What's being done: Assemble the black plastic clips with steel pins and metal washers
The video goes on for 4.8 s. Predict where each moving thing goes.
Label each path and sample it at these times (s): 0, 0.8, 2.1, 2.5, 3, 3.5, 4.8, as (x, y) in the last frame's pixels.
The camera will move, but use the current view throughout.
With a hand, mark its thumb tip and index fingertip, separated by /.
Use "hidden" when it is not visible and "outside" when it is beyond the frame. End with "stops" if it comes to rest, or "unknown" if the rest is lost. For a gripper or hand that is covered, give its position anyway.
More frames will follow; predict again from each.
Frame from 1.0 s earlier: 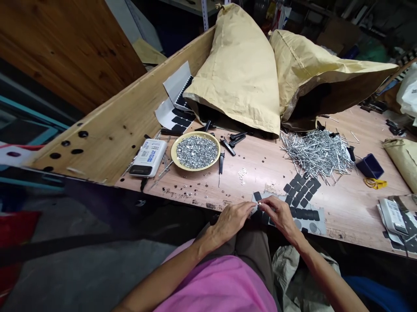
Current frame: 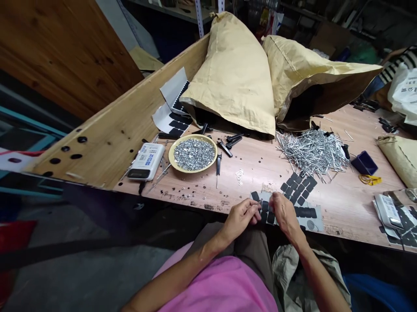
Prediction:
black plastic clip with steel pin: (257, 206) (264, 231) (269, 241) (265, 248) (322, 269) hidden hidden
black plastic clip with steel pin: (218, 166) (218, 166) (218, 166) (218, 166) (218, 166) (234, 216) (244, 184)
left hand: (258, 204)/(261, 208) (265, 227)/(266, 230) (235, 195)/(239, 195) (220, 187)/(216, 183) (217, 185)/(219, 188) (237, 213)/(233, 219) (248, 183)/(248, 180)
right hand: (271, 194)/(269, 209) (261, 233)/(254, 234) (265, 234)/(263, 240) (266, 236)/(265, 246) (315, 259)/(316, 253) (266, 207)/(255, 199) (250, 176)/(254, 175)

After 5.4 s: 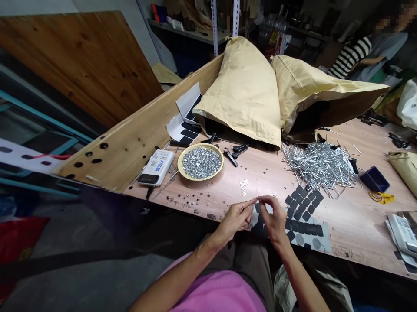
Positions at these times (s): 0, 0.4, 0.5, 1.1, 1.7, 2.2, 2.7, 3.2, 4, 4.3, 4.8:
black plastic clip with steel pin: (253, 204) (258, 212) (259, 214) (253, 206) (234, 198) (236, 199) (261, 233) (268, 242) (272, 249) (274, 236) (272, 236)
left hand: (258, 205)/(259, 198) (261, 216)/(264, 208) (261, 219)/(265, 212) (256, 207)/(258, 204) (240, 196)/(243, 193) (241, 198)/(243, 196) (264, 232)/(268, 228) (268, 243)/(272, 240) (266, 247)/(273, 250) (263, 237)/(272, 235) (266, 236)/(272, 235)
right hand: (260, 202)/(259, 199) (266, 209)/(260, 208) (266, 212)/(261, 211) (270, 204)/(266, 206) (235, 255)/(231, 253) (233, 258)/(230, 263) (268, 225)/(263, 225) (273, 239)/(269, 237) (276, 249)/(266, 245) (276, 234)/(271, 235) (272, 234)/(269, 235)

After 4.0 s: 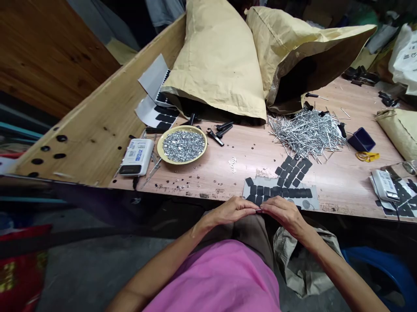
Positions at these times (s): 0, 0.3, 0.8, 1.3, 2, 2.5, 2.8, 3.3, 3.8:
black plastic clip with steel pin: (259, 210) (261, 200) (259, 200) (257, 193) (262, 206) (278, 214) (278, 218) (262, 232) hidden
left hand: (257, 211)/(264, 213) (254, 204)/(263, 201) (257, 202)/(263, 202) (257, 193)/(262, 193) (258, 200)/(262, 200) (227, 179)/(231, 175) (227, 179)/(228, 172) (227, 179)/(226, 171) (240, 179)/(241, 172)
right hand: (266, 211)/(257, 210) (266, 199)/(261, 202) (262, 199)/(260, 202) (268, 186)/(268, 197) (268, 210)/(263, 218) (270, 214)/(267, 222) (263, 211)/(258, 220) (260, 211)/(257, 220) unknown

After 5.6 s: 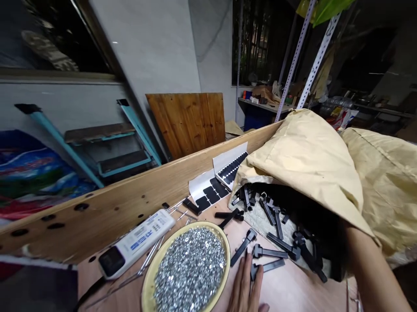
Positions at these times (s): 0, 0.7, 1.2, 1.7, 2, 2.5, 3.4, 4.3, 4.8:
left hand: (255, 300)/(260, 267) (258, 296)/(259, 261) (266, 304)/(268, 269) outside outside outside outside unknown

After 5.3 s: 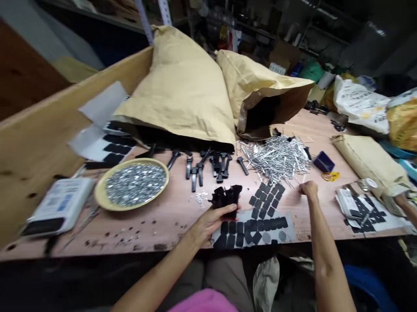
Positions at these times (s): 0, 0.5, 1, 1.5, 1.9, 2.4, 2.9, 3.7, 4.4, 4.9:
bunch of black plastic clips: (226, 198) (236, 212) (232, 208) (223, 192) (227, 192) (234, 198) (227, 196) (221, 187) (223, 188) (231, 191)
left hand: (238, 207)/(236, 203) (241, 215)/(244, 207) (237, 213)/(239, 205) (232, 198)/(231, 193) (230, 195)/(232, 189) (234, 200)/(237, 197) (235, 196)/(231, 197) (230, 193)/(231, 192) (229, 192)/(223, 197) (229, 196)/(233, 196)
right hand: (299, 176)/(300, 179) (249, 198)/(249, 199) (249, 195)/(247, 184) (252, 164)/(248, 168) (246, 178)/(237, 177) (241, 191)/(230, 184) (258, 174)/(258, 177) (259, 169)/(255, 171) (259, 173)/(258, 172) (234, 177)/(239, 170)

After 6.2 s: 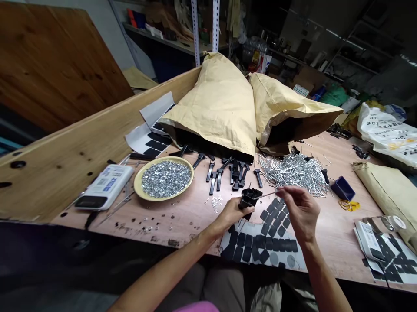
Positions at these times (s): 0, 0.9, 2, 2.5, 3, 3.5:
bunch of black plastic clips: (250, 198) (259, 201) (238, 200) (234, 189) (235, 191) (250, 199)
left hand: (257, 207)/(253, 208) (269, 214)/(263, 216) (259, 204)/(252, 204) (255, 195)/(249, 198) (251, 190)/(253, 193) (258, 205)/(252, 208)
right hand: (282, 192)/(284, 188) (256, 214)/(252, 210) (267, 218)/(270, 210) unknown

